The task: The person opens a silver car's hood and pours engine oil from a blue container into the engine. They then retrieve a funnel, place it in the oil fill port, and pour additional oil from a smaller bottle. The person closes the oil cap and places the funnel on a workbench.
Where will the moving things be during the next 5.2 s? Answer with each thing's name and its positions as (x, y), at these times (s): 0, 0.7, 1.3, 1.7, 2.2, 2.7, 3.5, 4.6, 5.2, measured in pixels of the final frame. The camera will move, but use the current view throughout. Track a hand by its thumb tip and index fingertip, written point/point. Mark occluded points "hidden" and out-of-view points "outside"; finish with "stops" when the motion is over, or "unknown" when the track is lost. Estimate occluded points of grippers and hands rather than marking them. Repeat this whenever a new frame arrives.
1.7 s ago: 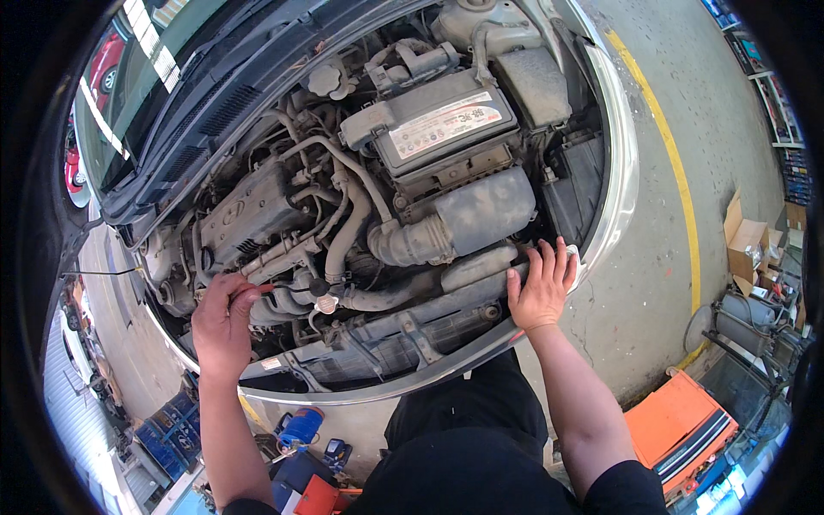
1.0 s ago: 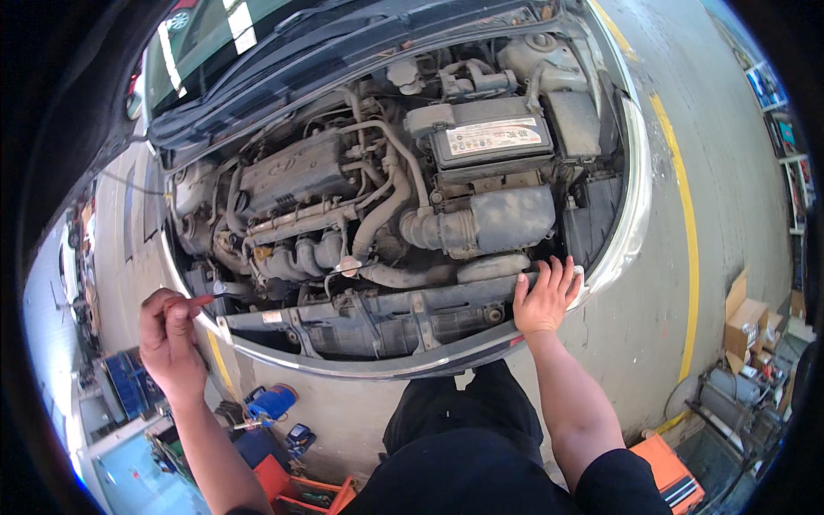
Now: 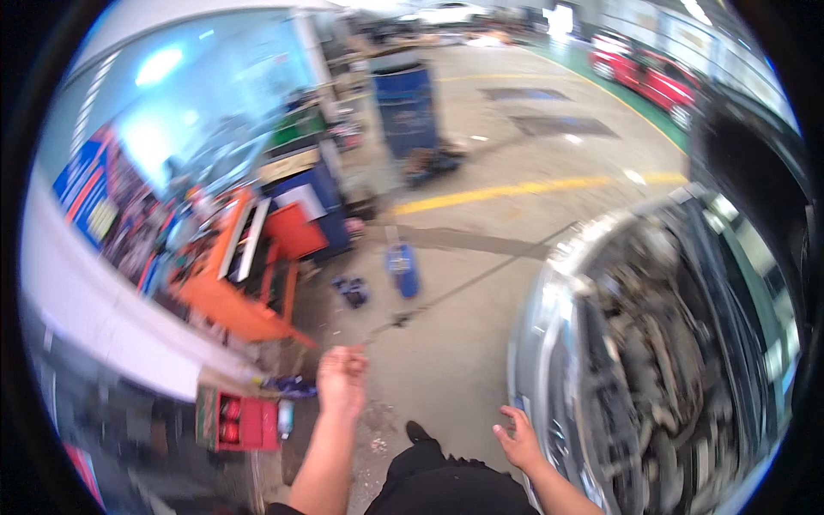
long thin dipstick with red handle: (469, 283) (315, 213) (248, 229) (233, 227) (215, 237) (205, 246) (227, 241) (194, 230) (192, 245)
left hand: (339, 349)/(344, 351) (325, 328)/(333, 329) (231, 284)/(228, 290) (210, 258)/(205, 260) (202, 257)/(204, 256) (206, 253)/(207, 253) (197, 249)/(197, 249) (235, 291)/(232, 292) (242, 291)/(239, 292)
right hand: (496, 431)/(504, 412) (321, 301)/(319, 308) (302, 243)/(309, 249) (275, 235)/(282, 239) (243, 236)/(251, 239) (236, 245)/(244, 249) (287, 239)/(294, 242) (215, 255)/(219, 261) (202, 265)/(208, 261)

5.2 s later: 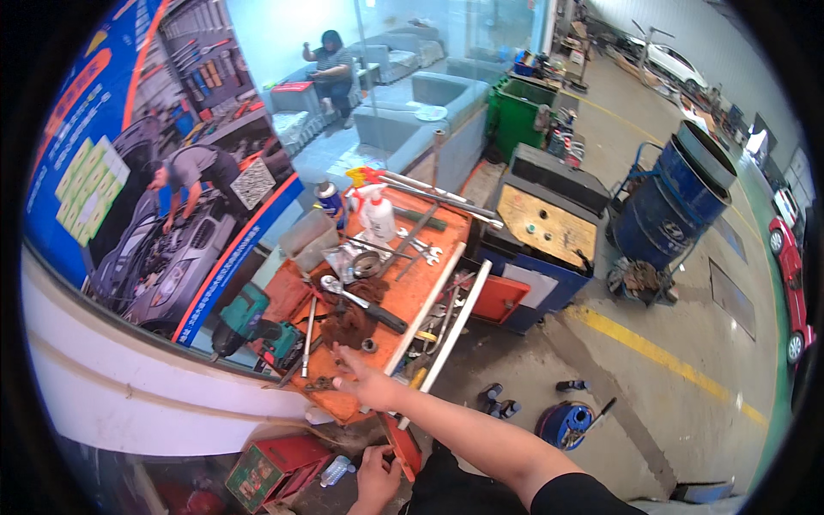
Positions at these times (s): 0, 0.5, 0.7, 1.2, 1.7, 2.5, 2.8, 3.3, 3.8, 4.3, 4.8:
left hand: (399, 462)/(389, 450) (497, 454)/(492, 448) (559, 463)/(553, 460) (672, 488)/(682, 481) (651, 400)/(643, 393) (677, 305)/(669, 306) (680, 285)/(673, 288) (695, 226)/(690, 226) (685, 220)/(680, 225) (670, 174)/(666, 176) (660, 172)/(658, 177)
right hand: (334, 380)/(342, 348) (555, 459)/(545, 465) (586, 497)/(582, 495) (679, 479)/(672, 465) (674, 475)/(670, 477) (734, 314)/(731, 316) (732, 289)/(730, 292) (726, 263)/(725, 270) (711, 198)/(710, 199) (701, 191)/(700, 193) (655, 135)/(656, 137)

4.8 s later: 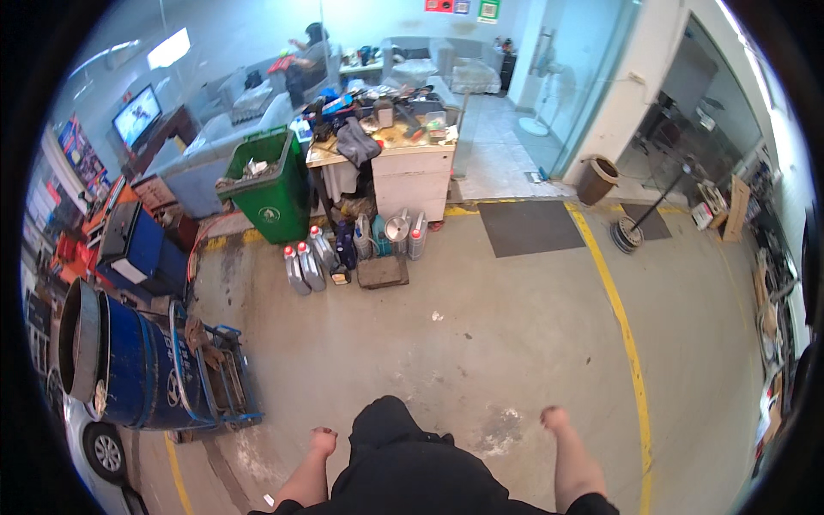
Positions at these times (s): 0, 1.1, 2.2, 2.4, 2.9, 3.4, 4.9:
black oil bottle with yellow label: (339, 273) (339, 273) (306, 259) (284, 246) (250, 213) (239, 184) (247, 171)
small black bottle cap: hidden hidden (322, 238) (294, 223) (257, 194) (259, 174) (257, 173)
left hand: (337, 434)/(333, 433) (422, 400)/(424, 404) (316, 298)/(303, 314) (305, 267)/(272, 260) (262, 239)/(244, 216) (236, 202)/(233, 169) (232, 180)/(259, 164)
right hand: (542, 414)/(540, 418) (377, 222)/(379, 220) (319, 247)/(323, 239) (287, 230)/(295, 224) (266, 200)/(252, 193) (254, 172)/(260, 177) (253, 178)/(257, 168)

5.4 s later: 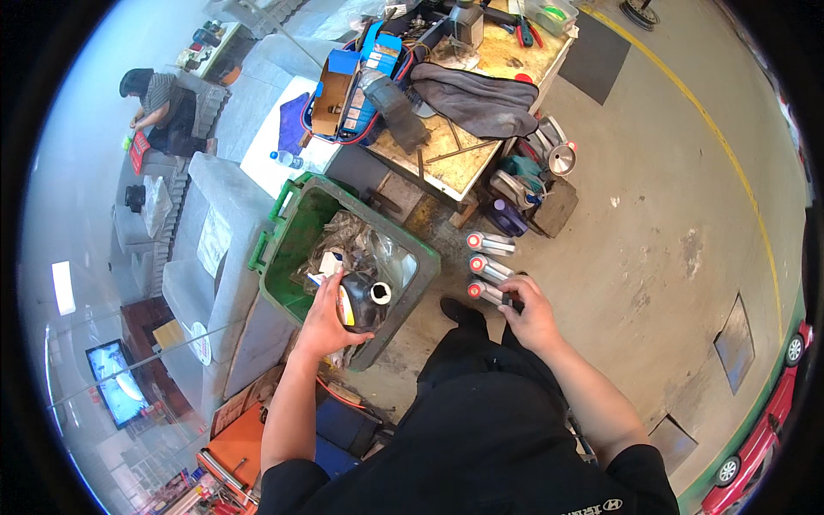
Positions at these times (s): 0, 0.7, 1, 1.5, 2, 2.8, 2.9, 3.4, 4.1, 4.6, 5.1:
black oil bottle with yellow label: (359, 303) (350, 340) outside outside outside outside outside outside outside outside outside
small black bottle cap: (512, 304) (500, 303) (496, 293) (459, 345) (465, 373) (471, 391) (470, 390) (466, 393) (474, 398) (474, 397) (464, 431)
left hand: (368, 337)/(338, 270) (392, 365)/(301, 332) outside outside outside outside outside outside outside outside outside
right hand: (501, 310)/(504, 290) (496, 318)/(492, 296) (503, 300)/(484, 295) (472, 351)/(455, 352) (476, 379)/(459, 375) (480, 395)/(466, 393) (481, 394)/(467, 393) (477, 394)/(461, 398) (489, 401)/(472, 400) (487, 400)/(471, 400) (478, 434)/(462, 434)

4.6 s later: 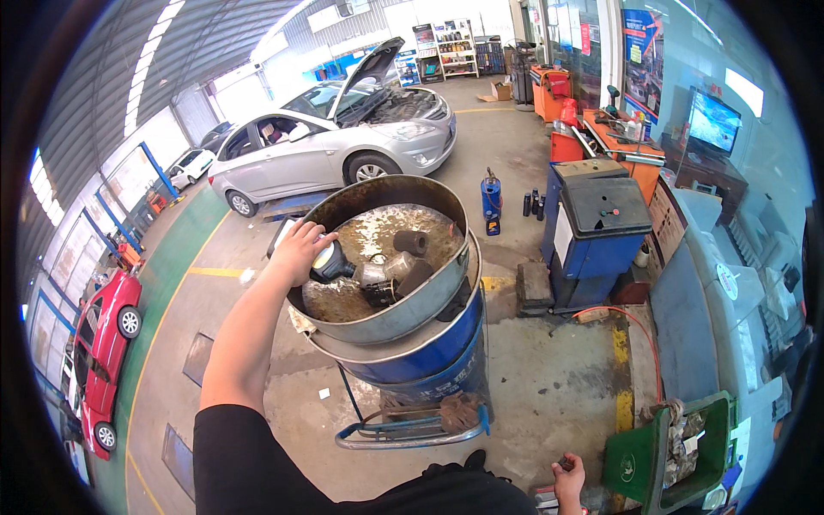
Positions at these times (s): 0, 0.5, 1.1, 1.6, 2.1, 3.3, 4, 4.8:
black oil bottle with yellow label: (313, 254) (320, 235) (339, 198) (544, 156) (560, 168) (463, 126) (443, 107) (443, 98)
small black bottle cap: (565, 463) (554, 430) (581, 329) (607, 181) (584, 161) (481, 131) (457, 108) (456, 98)
left hand: (302, 271)/(335, 234) (308, 268)/(318, 202) (356, 224)/(318, 165) (546, 181)/(534, 130) (553, 181)/(562, 154) (459, 131)/(466, 113) (437, 112)/(448, 99) (441, 100)/(444, 91)
right hand: (552, 468)/(564, 457) (539, 435)/(551, 423) (571, 338)/(573, 322) (605, 194)/(605, 173) (585, 170)/(584, 155) (480, 129)/(484, 136) (454, 104)/(459, 113) (455, 96)/(458, 100)

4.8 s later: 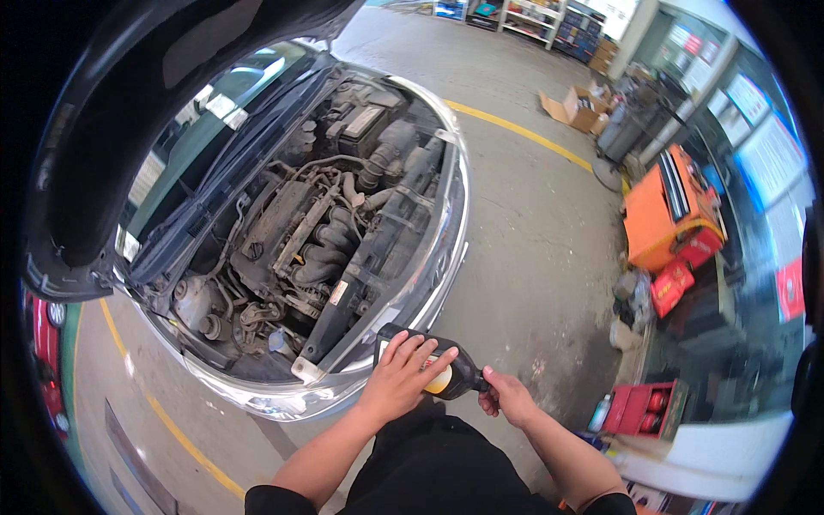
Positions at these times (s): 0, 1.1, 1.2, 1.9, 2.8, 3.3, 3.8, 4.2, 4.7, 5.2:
black oil bottle with yellow label: (435, 364) (402, 155) (402, 154) (402, 163) (440, 445) outside outside outside hidden hidden
small black bottle cap: (484, 381) hidden hidden (376, 190) (411, 462) outside outside outside hidden hidden
left hand: (420, 381)/(455, 351) (359, 285)/(333, 291) (359, 286)/(333, 293) (368, 278)/(335, 288) (466, 431)/(448, 443) outside outside outside unknown
right hand: (488, 365)/(482, 396) (424, 148)/(408, 137) (423, 148)/(407, 136) (420, 153)/(406, 143) (460, 427)/(425, 433) outside outside outside unknown

